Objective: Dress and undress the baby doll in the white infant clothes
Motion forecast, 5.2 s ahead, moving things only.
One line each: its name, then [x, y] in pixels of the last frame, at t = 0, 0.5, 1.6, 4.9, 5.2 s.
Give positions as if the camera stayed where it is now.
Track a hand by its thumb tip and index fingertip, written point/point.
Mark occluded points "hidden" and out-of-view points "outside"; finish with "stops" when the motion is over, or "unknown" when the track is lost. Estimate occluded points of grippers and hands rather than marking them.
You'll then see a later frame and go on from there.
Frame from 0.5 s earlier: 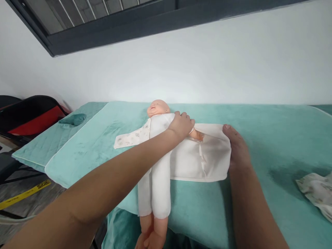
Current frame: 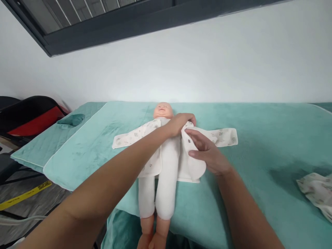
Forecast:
baby doll: [166, 159] [158, 163] [155, 162] [155, 140] [147, 146]
white patterned baby shirt: [182, 149] [165, 148] [157, 145] [144, 134] [144, 134]
white patterned baby pants: [317, 192] [317, 192] [317, 192] [186, 162] [182, 168]
left hand: [191, 129]/[195, 128] [157, 122]/[158, 123] [147, 140]/[147, 137] [156, 146]/[152, 135] [160, 170]/[164, 170]
right hand: [188, 153]/[184, 133] [190, 175]/[172, 160] [177, 146]/[185, 151] [196, 148]/[196, 143] [190, 164]/[195, 155]

